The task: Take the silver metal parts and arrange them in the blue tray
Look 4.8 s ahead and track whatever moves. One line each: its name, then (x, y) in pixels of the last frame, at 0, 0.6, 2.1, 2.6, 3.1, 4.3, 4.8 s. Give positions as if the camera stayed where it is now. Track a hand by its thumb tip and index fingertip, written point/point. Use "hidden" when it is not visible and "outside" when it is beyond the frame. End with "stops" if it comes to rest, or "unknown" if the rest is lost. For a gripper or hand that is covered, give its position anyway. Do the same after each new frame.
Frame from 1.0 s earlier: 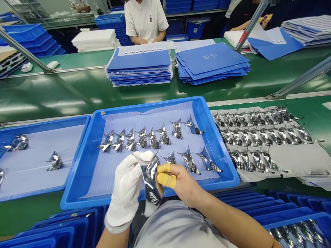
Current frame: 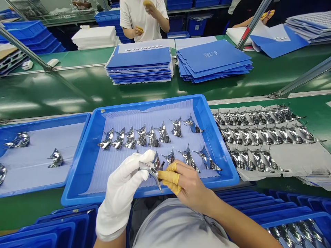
curved silver metal part: (153, 171) (159, 174) (158, 179) (155, 186) (159, 181) (162, 193) (154, 195)
left hand: (144, 169)/(146, 156) (147, 157)/(152, 147) (153, 154)/(159, 142) (156, 158)/(168, 153) unknown
right hand: (165, 181)/(155, 177) (164, 175)/(168, 183) (164, 176)/(166, 181) (156, 189)/(164, 189) (164, 178)/(168, 184) (171, 188)/(159, 197) (174, 183)/(157, 194)

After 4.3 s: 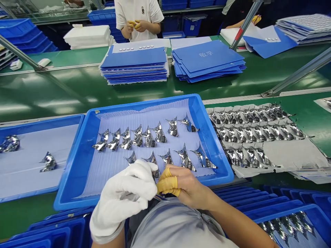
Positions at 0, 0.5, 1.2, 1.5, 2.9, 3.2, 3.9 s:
curved silver metal part: (157, 193) (148, 195) (144, 195) (146, 195) (169, 160) (170, 166) (158, 175)
left hand: (144, 202)/(150, 196) (144, 202)/(141, 165) (141, 207)/(144, 174) (143, 207)/(144, 163) (155, 161)/(155, 154) (154, 163)/(159, 161) (149, 169)/(153, 164)
right hand: (166, 187)/(154, 197) (169, 182)/(152, 193) (168, 183)/(152, 197) (169, 183)/(152, 195) (198, 120)/(201, 117) (213, 120)/(211, 118) (171, 173)/(159, 167)

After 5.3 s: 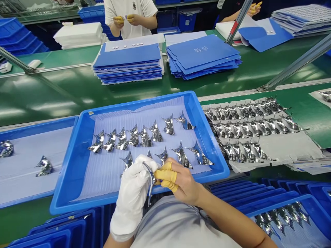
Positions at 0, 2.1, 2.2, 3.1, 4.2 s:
curved silver metal part: (151, 180) (92, 172) stops
curved silver metal part: (127, 162) (129, 170) (131, 170) (149, 169) (154, 174)
left hand: (147, 169)/(154, 169) (126, 147)/(123, 142) unknown

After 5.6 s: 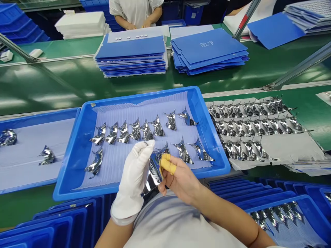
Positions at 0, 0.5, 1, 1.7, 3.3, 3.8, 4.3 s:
curved silver metal part: (153, 175) (152, 171) (150, 176) (154, 172) (155, 169) (128, 160) (108, 167)
right hand: (161, 159)/(163, 169) (159, 162)/(161, 171) (154, 172)/(156, 175) (159, 170)/(159, 173) (159, 166)/(160, 172) (160, 159)/(155, 157) (162, 161)/(155, 161)

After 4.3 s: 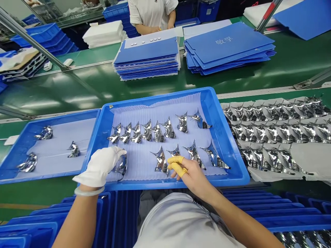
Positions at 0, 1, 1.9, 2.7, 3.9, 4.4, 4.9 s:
curved silver metal part: (122, 165) hidden (129, 166) stops
curved silver metal part: (160, 161) (161, 175) (157, 171) (164, 177) (165, 171) (162, 179) (164, 175)
left hand: (127, 148)/(121, 152) (154, 159)/(155, 153) (149, 165)/(150, 148) (154, 151)/(158, 146) (164, 152)/(169, 141) (163, 157)/(171, 153) (156, 157)/(159, 143)
right hand: (172, 164)/(166, 164) (166, 169)/(168, 182) (169, 184)/(158, 179) (169, 177)/(171, 184) (172, 168)/(171, 172) (164, 182)/(171, 185) (170, 175)/(172, 179)

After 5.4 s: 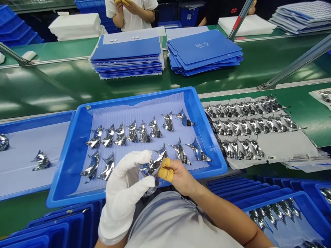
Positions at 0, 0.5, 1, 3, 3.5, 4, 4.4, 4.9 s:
curved silver metal part: (154, 167) (149, 173) (153, 172) (118, 157) stops
curved silver metal part: (162, 152) (162, 152) (162, 152) (162, 158) (153, 165) (149, 168) (152, 168) (153, 171)
left hand: (148, 174)/(140, 157) (139, 174)/(138, 158) (147, 179)/(144, 164) unknown
right hand: (158, 171)/(158, 177) (157, 173)/(151, 179) (156, 172)/(155, 177) (166, 153)/(161, 150) (154, 164)/(144, 162) (153, 174)/(152, 178) (156, 170)/(157, 172) (158, 168)/(160, 171)

